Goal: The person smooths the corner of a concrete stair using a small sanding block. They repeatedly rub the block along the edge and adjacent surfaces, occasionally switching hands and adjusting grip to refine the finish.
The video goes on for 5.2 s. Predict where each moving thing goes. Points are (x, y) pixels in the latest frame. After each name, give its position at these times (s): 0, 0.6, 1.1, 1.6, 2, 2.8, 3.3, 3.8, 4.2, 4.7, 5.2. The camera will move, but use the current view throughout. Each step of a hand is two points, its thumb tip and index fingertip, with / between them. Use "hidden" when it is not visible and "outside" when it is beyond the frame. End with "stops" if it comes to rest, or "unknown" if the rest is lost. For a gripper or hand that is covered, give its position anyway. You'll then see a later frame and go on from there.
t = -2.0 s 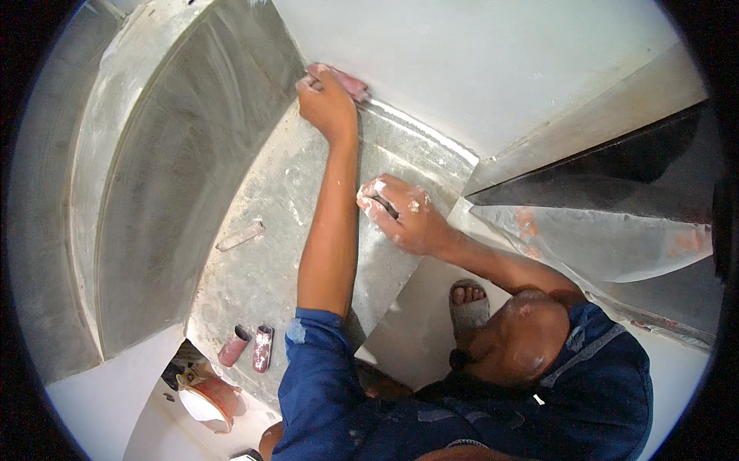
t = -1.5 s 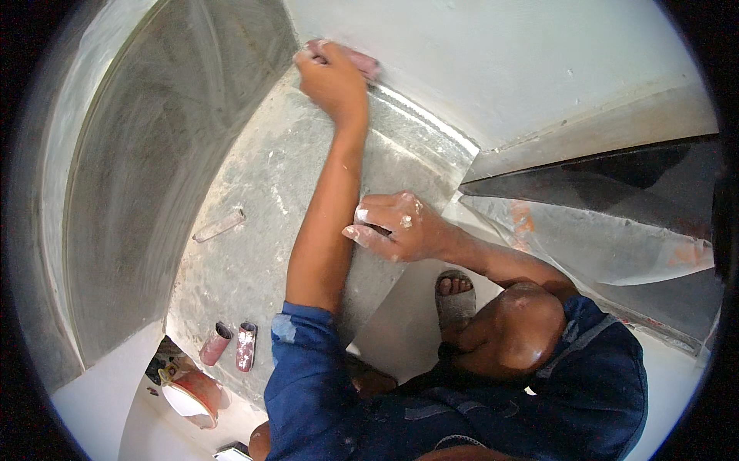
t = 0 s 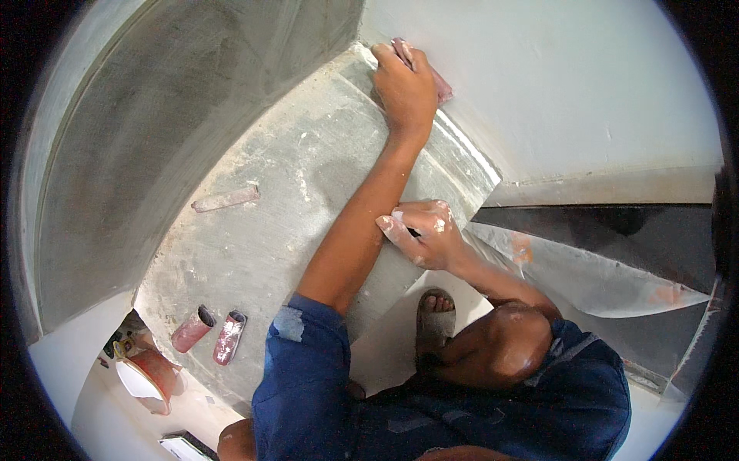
maroon sandpaper block: (423, 69) (412, 59) (408, 4) (363, 27) outside (370, 23) (372, 22) (375, 19) (372, 30) (371, 26) (383, 15)
thin worn folded sandpaper strip: (412, 232) (409, 226) (401, 220) (390, 225) (390, 228) (391, 226) (396, 230) stops
left hand: (410, 47)/(398, 56) (399, 40)/(386, 46) (404, 9)/outside (369, 29)/(360, 22) outside (374, 27)/(367, 16) (371, 28)/(367, 14) (372, 25)/(369, 13) (368, 39)/(365, 25) (370, 34)/(366, 18) (382, 29)/(381, 7)
right hand: (382, 227)/(396, 232) (379, 219)/(396, 225) (377, 222)/(386, 216) (370, 230)/(380, 224) (371, 231)/(382, 227) (372, 230)/(381, 222) (372, 232)/(381, 224) (373, 230)/(381, 227) (373, 230)/(387, 228) stops

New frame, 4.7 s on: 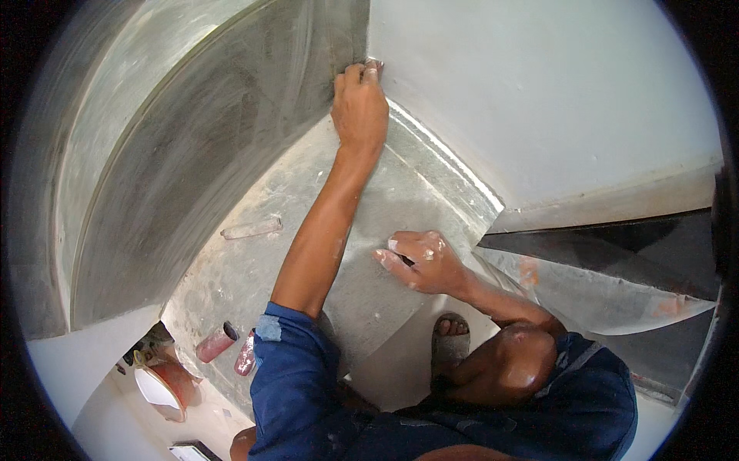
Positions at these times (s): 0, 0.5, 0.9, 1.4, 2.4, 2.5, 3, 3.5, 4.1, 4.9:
maroon sandpaper block: (375, 69) (385, 59) (378, 87) (388, 93) (407, 106) (418, 111) (423, 113) (380, 87) (425, 105) (415, 103)
left hand: (375, 77)/(371, 61) (385, 72)/(382, 50) (377, 96)/(373, 83) (392, 97)/(385, 88) (409, 104)/(399, 98) (418, 113)/(409, 106) (424, 115)/(416, 106) (398, 99)/(388, 85) (428, 114)/(418, 99) (422, 114)/(417, 97)
right hand: (382, 260)/(395, 257) (383, 261)/(396, 259) (383, 255)/(402, 259) (381, 259)/(391, 256) (382, 250)/(397, 251) (386, 251)/(399, 250) (393, 254)/(404, 250) (391, 248)/(406, 250) stops

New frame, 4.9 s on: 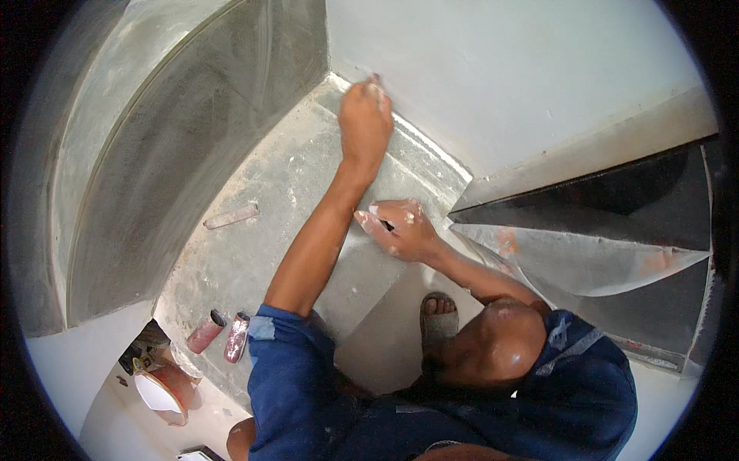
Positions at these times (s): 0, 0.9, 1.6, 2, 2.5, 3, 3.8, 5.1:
maroon sandpaper block: (379, 88) (433, 152) (376, 114) (440, 166) (472, 190) (450, 161) (468, 156) (462, 154)
left hand: (386, 97)/(381, 81) (435, 144)/(423, 146) (401, 117)/(391, 123) (445, 167)/(433, 170) (480, 189)/(470, 171) (465, 171)/(452, 150) (475, 162)/(462, 149) (461, 160)/(449, 144)
right hand: (364, 220)/(376, 225) (446, 332)/(454, 310) (446, 397)/(446, 383) (444, 424)/(459, 402) (439, 429)/(447, 408) (429, 444)/(446, 423) (469, 440)/(481, 420) (457, 437)/(470, 415)

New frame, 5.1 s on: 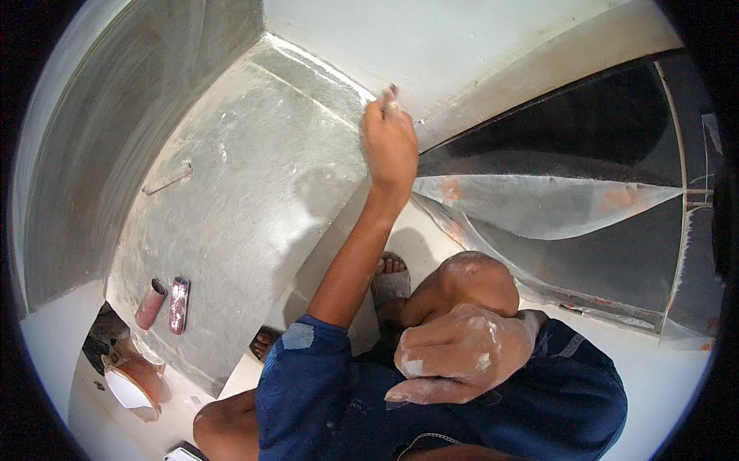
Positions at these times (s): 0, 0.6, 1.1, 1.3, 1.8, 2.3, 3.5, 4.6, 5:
maroon sandpaper block: (394, 99) (386, 108) (421, 149) (382, 120) (420, 159) (405, 187) (365, 150) (416, 130) (406, 141)
thin worn folded sandpaper strip: hidden hidden hidden hidden hidden (445, 207) hidden (279, 197) (269, 201)
left hand: (393, 104)/(380, 89) (391, 115)/(378, 99) (424, 152)/(414, 139) (395, 120)/(379, 107) (425, 160)/(418, 149) (391, 178)/(394, 161) (327, 156)/(344, 150) (292, 186)/(298, 176) (287, 183)/(295, 175)
right hand: (402, 400)/(413, 374) (394, 384)/(417, 361) (398, 396)/(421, 372) (401, 393)/(428, 369) (401, 400)/(421, 373) (436, 230)/(458, 191) (370, 182)/(381, 154) (418, 134)/(418, 133) (415, 131)/(412, 154)

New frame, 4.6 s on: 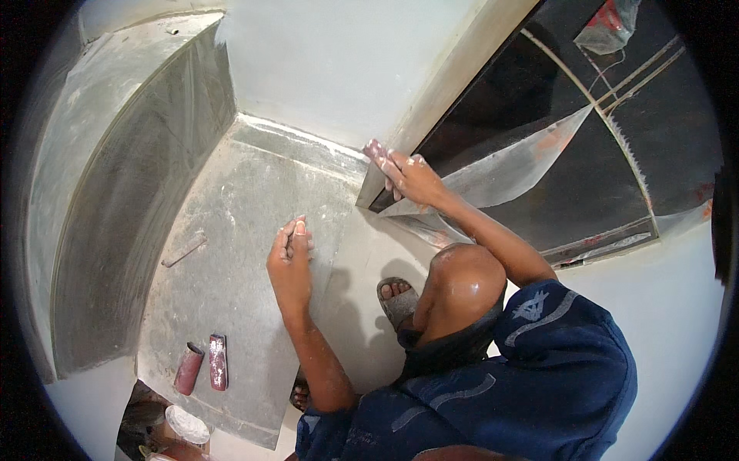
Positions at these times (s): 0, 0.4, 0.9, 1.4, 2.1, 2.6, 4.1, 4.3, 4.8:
maroon sandpaper block: (382, 163) (377, 174) (366, 192) (306, 136) (355, 150) (335, 137) (375, 149) (369, 150) (335, 136)
thin worn folded sandpaper strip: (290, 241) (283, 245) (321, 227) (397, 229) (401, 238) (399, 239) (413, 241) (410, 241) (402, 241)
left hand: (299, 227)/(301, 222) (294, 225)/(298, 221) (331, 213)/(325, 207) (307, 137)/(297, 140) (356, 140)/(346, 140) (346, 131)/(338, 133) (376, 141)/(364, 141) (373, 140)/(363, 141) (341, 128)/(331, 131)
right hand: (384, 164)/(384, 165) (382, 163)/(384, 184) (368, 184)/(371, 203) (387, 210)/(375, 226) (397, 226)/(394, 239) (396, 225)/(393, 238) (398, 229)/(395, 233) (401, 232)/(396, 234) (394, 232)/(389, 241)

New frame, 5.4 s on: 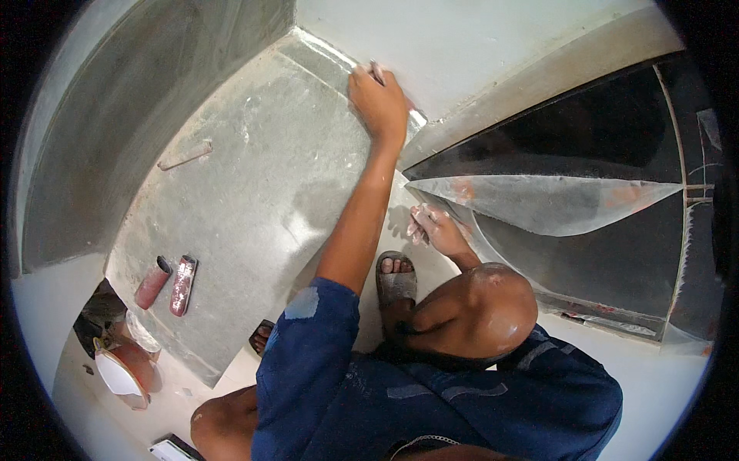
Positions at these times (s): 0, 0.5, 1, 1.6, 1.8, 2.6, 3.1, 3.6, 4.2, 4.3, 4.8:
maroon sandpaper block: (383, 80) (412, 91) (288, 31) (315, 30) (353, 54) (393, 94) (430, 139) (300, 44) (406, 130) (442, 184) (346, 72)
thin worn folded sandpaper strip: (420, 225) (426, 227) (417, 224) (412, 227) (414, 224) (407, 224) (410, 230) (420, 227) (410, 226) (410, 227) (405, 237)
left hand: (387, 73)/(375, 74) (412, 82)/(407, 86) (290, 23)/(289, 30) (325, 28)/(318, 27) (353, 48)/(344, 44) (393, 84)/(382, 80) (420, 125)/(410, 118) (299, 33)/(291, 40) (413, 122)/(409, 124) (441, 174)/(438, 166) (348, 60)/(335, 60)
right hand: (415, 211)/(412, 223) (414, 213)/(411, 225) (412, 212)/(410, 223) (407, 215)/(404, 225) (407, 216)/(404, 226) (401, 216)/(395, 222) (404, 217)/(396, 219) (413, 218)/(406, 219) (404, 218)/(397, 216) (408, 218)/(403, 214) (399, 231)/(396, 239)

